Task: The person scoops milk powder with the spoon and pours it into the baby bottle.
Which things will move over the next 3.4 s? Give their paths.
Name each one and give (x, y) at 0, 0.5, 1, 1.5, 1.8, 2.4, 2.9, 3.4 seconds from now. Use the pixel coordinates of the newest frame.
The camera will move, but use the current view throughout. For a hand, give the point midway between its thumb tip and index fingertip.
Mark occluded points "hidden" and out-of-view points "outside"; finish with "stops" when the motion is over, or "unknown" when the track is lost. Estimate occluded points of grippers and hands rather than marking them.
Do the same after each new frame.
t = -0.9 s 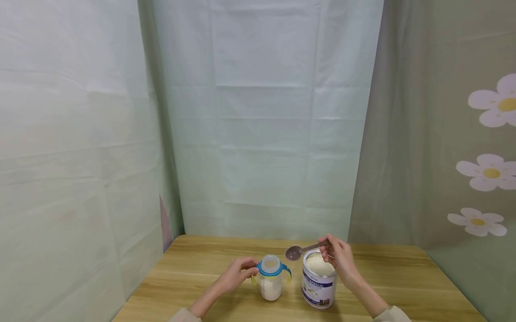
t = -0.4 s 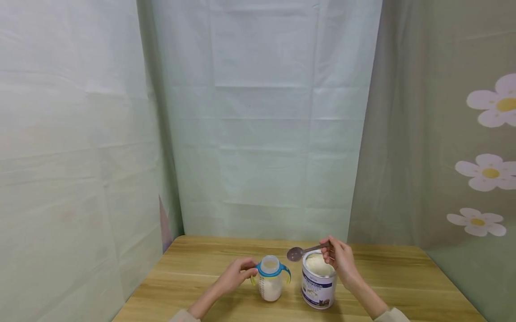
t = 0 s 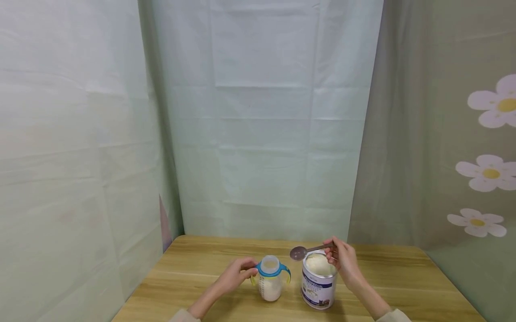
brown spoon: (311, 249) (316, 247) (319, 248) (322, 248) (325, 250) (326, 253) (327, 257) (327, 261)
right hand: (321, 241) (326, 239) (329, 240) (333, 241) (334, 241) (335, 242) (334, 247) (333, 250)

